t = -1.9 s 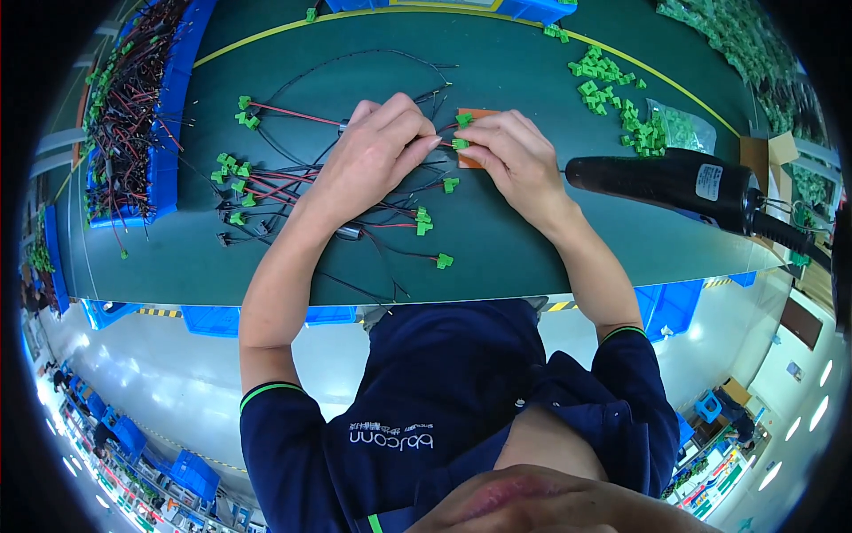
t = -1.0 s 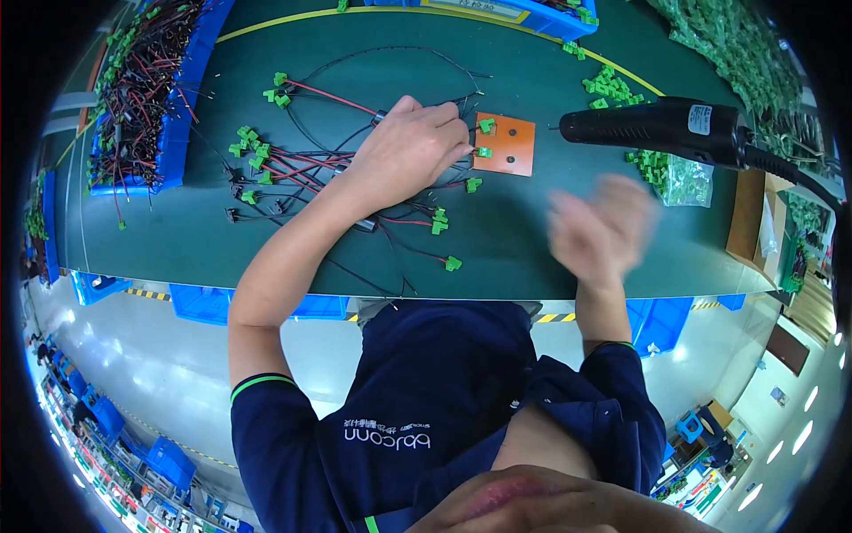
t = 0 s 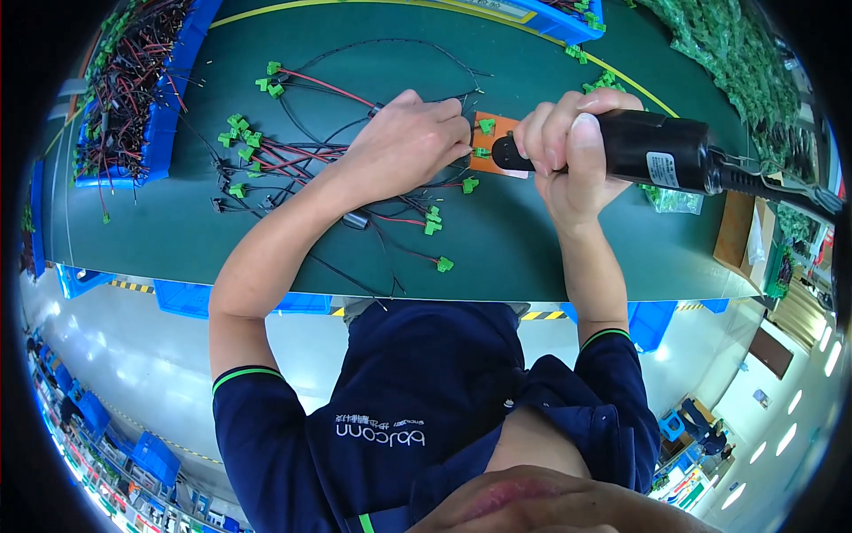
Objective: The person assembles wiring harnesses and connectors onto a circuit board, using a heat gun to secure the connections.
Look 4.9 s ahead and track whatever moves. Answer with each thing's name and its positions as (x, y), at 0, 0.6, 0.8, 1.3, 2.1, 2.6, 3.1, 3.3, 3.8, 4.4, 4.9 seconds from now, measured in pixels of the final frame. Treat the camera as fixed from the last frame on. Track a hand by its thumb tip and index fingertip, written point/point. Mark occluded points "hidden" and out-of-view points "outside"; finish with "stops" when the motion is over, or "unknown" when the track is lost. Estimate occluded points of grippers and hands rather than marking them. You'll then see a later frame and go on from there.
black electric screwdriver: (612, 149) (604, 152) (605, 152) (613, 151) (568, 125) (594, 90) (602, 85) (583, 90) (591, 97) (682, 111) (690, 117)
red and black wire harness with ferrite core: (378, 109) (377, 109) (377, 109) (377, 111) (372, 112) (370, 119) (364, 115) (364, 115) (364, 115) (364, 75) (358, 79)
bundle of harnesses with green plugs at both ends: (313, 167) (313, 167) (313, 167) (313, 167) (313, 167) (313, 167) (313, 167) (313, 167) (331, 168) (346, 124) (344, 129)
left hand: (463, 150)/(454, 144) (465, 148)/(455, 140) (463, 149)/(454, 141) (464, 151)/(453, 144) (457, 150)/(444, 144) (434, 137)/(442, 124) (353, 133)/(370, 82) (334, 247)/(345, 179) (347, 245)/(357, 135) (372, 167)/(371, 81) (353, 93)/(352, 62)
right hand: (560, 121)/(588, 100) (543, 119)/(564, 105) (548, 120)/(569, 102) (566, 120)/(593, 99) (503, 108)/(526, 101) (560, 122)/(611, 71) (579, 95)/(586, 88) (571, 94)/(582, 88) (575, 95)/(585, 88) (595, 99)/(605, 81) (597, 98)/(608, 82)

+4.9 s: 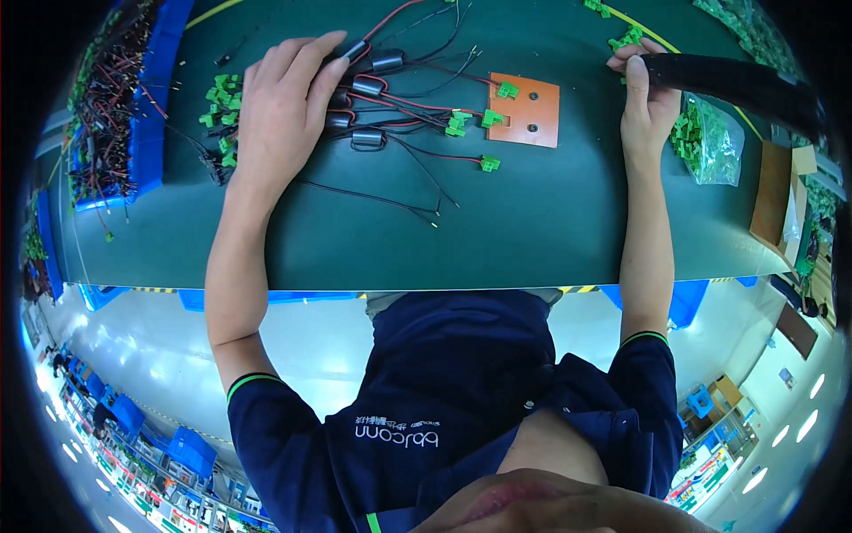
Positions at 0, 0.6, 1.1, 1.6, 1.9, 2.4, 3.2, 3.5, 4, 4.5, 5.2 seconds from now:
black electric screwdriver: (726, 83) (713, 69) (720, 78) (724, 87) hidden hidden (724, 86) hidden hidden hidden (695, 59)
red and black wire harness with ferrite core: (354, 52) (367, 18) (356, 48) stops
left hand: (350, 69)/(345, 35) (376, 28)/(377, 17) (394, 107)/(393, 87) (394, 120)/(399, 100) (393, 120)/(397, 101) (382, 130)/(397, 109) (408, 138)/(391, 125) (414, 129)/(397, 119) (417, 125)/(398, 114) (418, 124)/(400, 113) (351, 200)/(361, 67)

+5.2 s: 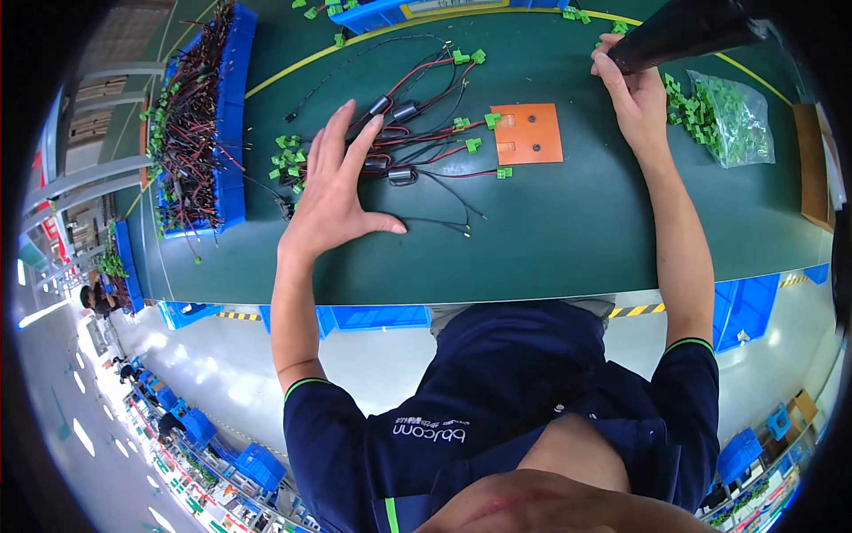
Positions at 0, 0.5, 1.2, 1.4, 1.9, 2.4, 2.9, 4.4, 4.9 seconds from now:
black electric screwdriver: (679, 29) (660, 31) (642, 30) (645, 17) (634, 45) (630, 58) (641, 27) (697, 49) (695, 49)
bundle of harnesses with green plugs at both ends: (383, 153) (383, 153) (385, 144) (373, 119) hidden outside outside hidden hidden
left hand: (401, 226)/(387, 116) (385, 81)/(397, 51) (398, 166)/(408, 113) (364, 135)/(370, 105) unknown
right hand: (596, 59)/(601, 40) (592, 61)/(599, 41) (584, 62)/(593, 47) (582, 63)/(594, 55) (579, 74)/(583, 60) (579, 79)/(584, 66) (586, 59)/(599, 48) (615, 50)/(615, 49) (613, 51)/(615, 52)

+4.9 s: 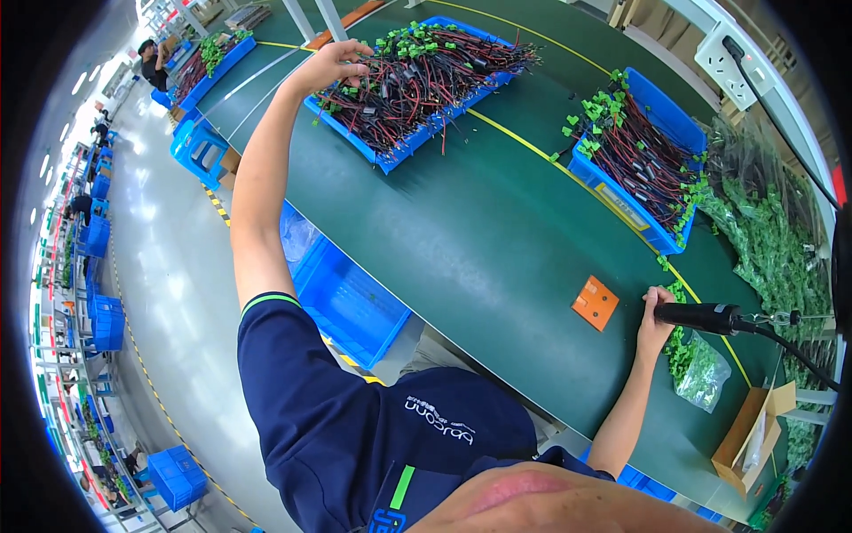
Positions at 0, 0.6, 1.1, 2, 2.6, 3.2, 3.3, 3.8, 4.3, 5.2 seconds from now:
bundle of red and black wires with bare ends: hidden (349, 54) (346, 78) (386, 77) (383, 67) (389, 61) (374, 39) (337, 10) (377, 91) (257, 6)
left hand: (368, 66)/(373, 52) (346, 61)/(358, 52) (338, 83)/(347, 74) (378, 79)/(401, 72) (378, 74)/(391, 62) (391, 65)/(406, 53) (379, 46)/(387, 33) (340, 12)/outside (364, 92)/(379, 83) outside

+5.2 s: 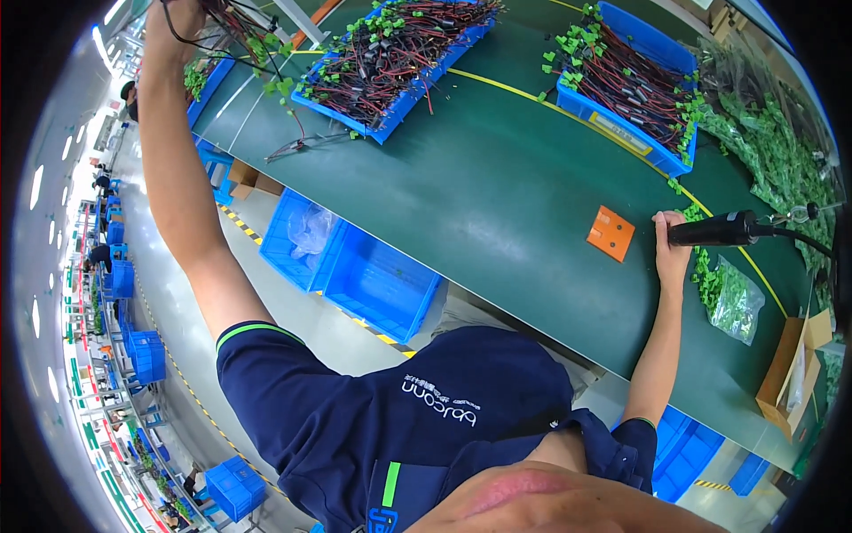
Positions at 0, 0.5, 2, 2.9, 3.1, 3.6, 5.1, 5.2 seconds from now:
black electric screwdriver: (712, 231) (710, 230) (708, 231) (706, 234) (702, 230) (705, 234) (699, 258) (699, 258)
bundle of red and black wires with bare ends: (221, 23) (501, 142) (525, 175) (525, 175) (525, 175) (525, 175) (534, 175) (526, 177)
single wire harness with green plug: (300, 144) (300, 144) (300, 144) (296, 161) (280, 163) (501, 252) hidden hidden
left hand: outside (478, 118)/(503, 110) (375, 94)/(366, 94) (291, 152)/(274, 160) (260, 151)/(253, 147) (486, 265)/(477, 246) (571, 210)/(573, 203) (564, 210)/(565, 203)
right hand: (658, 215)/(658, 219) (654, 215)/(657, 222) (650, 217)/(653, 221) (651, 218)/(655, 221) (640, 215)/(645, 219) (635, 219)/(638, 224) (674, 235)/(684, 220) (677, 237)/(685, 222)

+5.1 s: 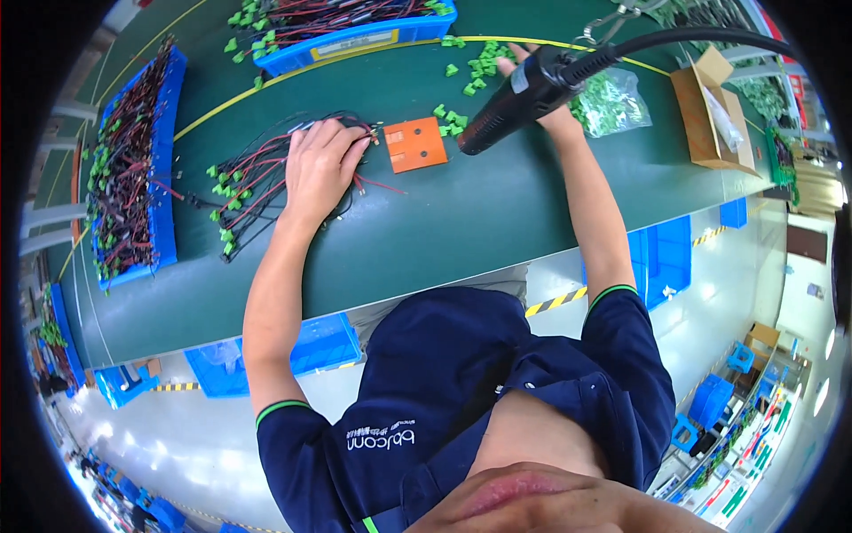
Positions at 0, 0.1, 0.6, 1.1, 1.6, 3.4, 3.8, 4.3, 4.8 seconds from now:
clear plastic bag: (612, 103) (612, 103) (568, 101) (584, 78) (609, 68) (752, 132) (721, 127) (725, 114) (725, 114)
heap of green connectors: (599, 103) (599, 103) (557, 107) (519, 116) (520, 109) (520, 109) (520, 109) (520, 109) (493, 90)
left hand: (366, 142)/(362, 135) (358, 149)/(354, 141) (359, 148)/(354, 141) (358, 151)/(353, 143) (356, 154)/(353, 146) (352, 151)/(351, 143) (346, 156)/(343, 149) (351, 153)/(349, 146) (360, 143)/(359, 132)
right hand: (499, 73)/(498, 52) (503, 71)/(500, 53) (582, 47)/(591, 48) (600, 11)/(615, 3) (646, 25)/(659, 34) (775, 122)/(773, 108) (731, 135)/(750, 150) (570, 108)/(576, 93) (531, 98)/(522, 80)

